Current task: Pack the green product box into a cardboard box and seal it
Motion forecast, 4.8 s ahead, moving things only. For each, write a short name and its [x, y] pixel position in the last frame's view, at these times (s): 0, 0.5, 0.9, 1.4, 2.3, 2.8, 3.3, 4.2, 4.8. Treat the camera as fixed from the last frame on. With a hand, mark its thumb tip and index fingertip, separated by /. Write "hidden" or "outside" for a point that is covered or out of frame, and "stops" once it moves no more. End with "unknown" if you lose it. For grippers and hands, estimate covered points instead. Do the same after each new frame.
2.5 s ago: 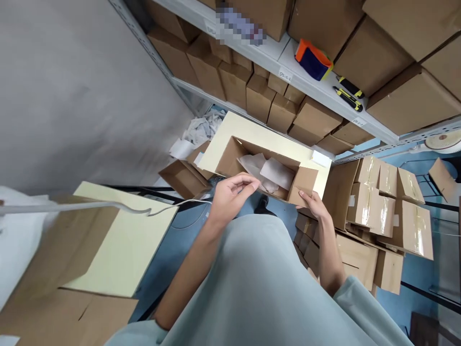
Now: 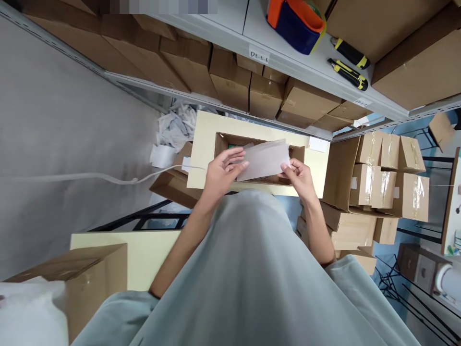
brown cardboard box: [259, 159] [259, 159] [259, 162] [259, 160] [256, 166] [255, 165] [252, 166] stops
white paper slip: [264, 161] [276, 159] [263, 172] [262, 172] hidden hidden hidden hidden hidden
orange and blue tape dispenser: [297, 21] [297, 21] [297, 21] [297, 21] [297, 21] [297, 21] [297, 21] [283, 6] [286, 15]
left hand: [250, 163]/[243, 150] [218, 161]/[219, 152] [217, 164]/[210, 153] [221, 173]/[222, 165] [236, 164]/[234, 156] [231, 160]/[230, 153] [220, 158]/[227, 152] [253, 91]/[265, 95] [224, 142]/[237, 144]
right hand: [281, 164]/[282, 171] [284, 165]/[280, 163] [280, 165]/[278, 161] [288, 143]/[284, 143] [281, 168]/[280, 164] [280, 168]/[278, 164] [277, 171]/[274, 163] [287, 31]/[296, 15] [287, 43]/[294, 37]

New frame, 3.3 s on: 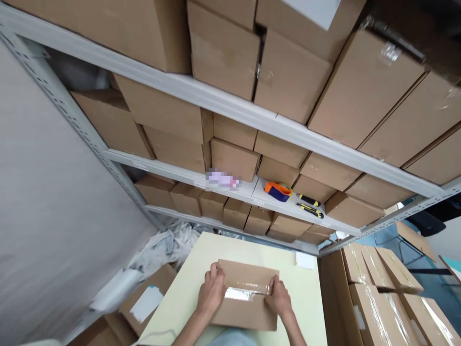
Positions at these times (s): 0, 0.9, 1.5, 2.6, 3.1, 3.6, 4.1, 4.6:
orange and blue tape dispenser: [277, 191] [274, 187] [275, 191] [249, 297] [257, 304] [257, 319] [267, 285] [256, 285]
left hand: [216, 285]/[224, 278] [258, 229]/[264, 231] [232, 267]/[241, 267] [187, 327]/[193, 293] [217, 313]/[220, 322] [209, 308]/[211, 315] [209, 285]/[208, 289] [207, 283]/[203, 287]
right hand: [272, 300]/[269, 289] [276, 195]/[280, 189] [276, 201]/[279, 197] [234, 324]/[242, 318] [257, 314]/[253, 314] outside/[264, 336] [268, 302]/[278, 297] [257, 300]/[267, 294]

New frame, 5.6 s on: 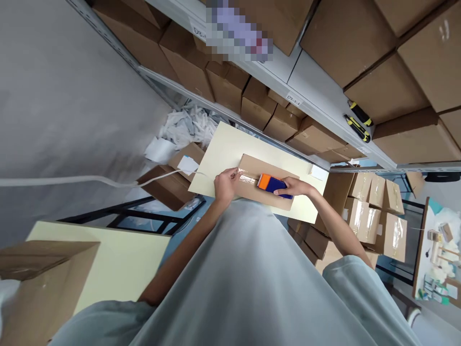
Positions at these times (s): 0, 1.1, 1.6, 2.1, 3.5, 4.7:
brown cardboard box: [264, 183] [258, 183] [255, 183] [256, 182] [272, 192] [273, 186]
orange and blue tape dispenser: [274, 185] [326, 209] [316, 205] [324, 206] [325, 88] hidden
left hand: [241, 173]/[239, 169] [233, 174]/[230, 169] [231, 173]/[230, 169] [233, 174]/[230, 168] [318, 126]/[331, 102] [251, 179]/[242, 171]
right hand: [272, 196]/[282, 194] [326, 217]/[328, 219] [311, 213]/[317, 213] [320, 215]/[323, 217] [324, 111]/[323, 103] [292, 197]/[295, 190]

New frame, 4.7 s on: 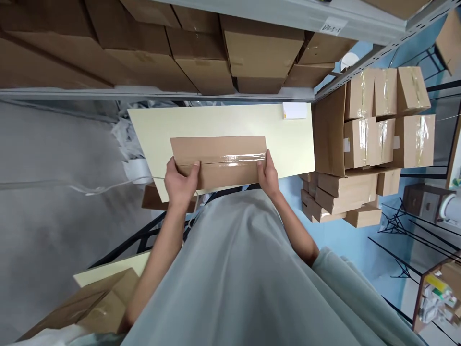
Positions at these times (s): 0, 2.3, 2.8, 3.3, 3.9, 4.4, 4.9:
brown cardboard box: [220, 161] [222, 154] [221, 154] [199, 157] [203, 158] [206, 159] [215, 151]
left hand: [198, 163]/[185, 158] [190, 162]/[192, 161] [207, 171]/[203, 164] [176, 166]/[170, 148] [182, 166]/[169, 151] [185, 167]/[166, 153] [177, 148]/[164, 142]
right hand: [259, 161]/[267, 148] [265, 155]/[261, 154] [268, 153]/[263, 157] [257, 155]/[262, 141] [252, 159]/[262, 147] [251, 166]/[261, 154] [258, 153]/[262, 143]

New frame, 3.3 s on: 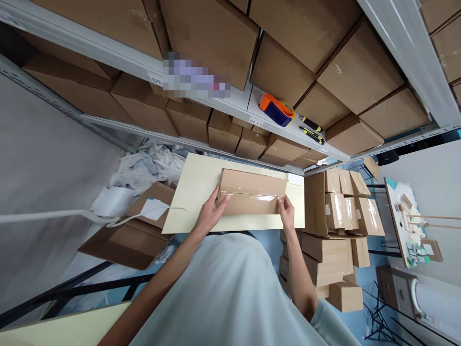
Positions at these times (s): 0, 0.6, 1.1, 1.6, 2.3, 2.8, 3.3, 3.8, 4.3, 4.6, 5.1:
brown cardboard box: [252, 192] [245, 195] [244, 197] [255, 192] [280, 178] [262, 196] stops
white shipping label: [295, 179] [295, 179] [295, 179] [295, 179] [295, 179] [295, 179] [295, 179] [296, 178] [307, 180] [304, 182] [310, 198]
left hand: [229, 196]/[222, 185] [222, 199]/[213, 188] [222, 201]/[209, 189] [230, 186]/[216, 181] [263, 182]/[242, 170] [245, 178]/[233, 186] [280, 173]/[269, 164] [295, 179]/[292, 175] [294, 188]/[295, 181] stops
right hand: [280, 199]/[280, 193] [271, 204]/[276, 198] [269, 209]/[273, 202] [278, 199]/[278, 194] [295, 192]/[296, 181] [276, 182]/[274, 188] [285, 183]/[282, 179] [286, 182]/[283, 182] [313, 183]/[309, 185] [310, 187]/[307, 188] [316, 204]/[310, 206]

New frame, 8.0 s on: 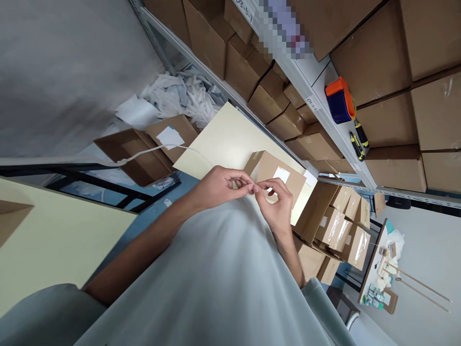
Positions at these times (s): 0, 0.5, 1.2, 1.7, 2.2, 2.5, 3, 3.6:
white shipping label: [258, 188] [267, 166] [285, 186] [293, 194] [285, 186] [289, 189] [278, 190] [275, 182]
right hand: [256, 186]/[254, 190] [285, 184]/[283, 189] [300, 196]/[295, 200] [301, 199]/[297, 203] [299, 198]/[294, 197] [298, 197]/[292, 198] [276, 206]/[274, 209] [280, 188]/[279, 192]

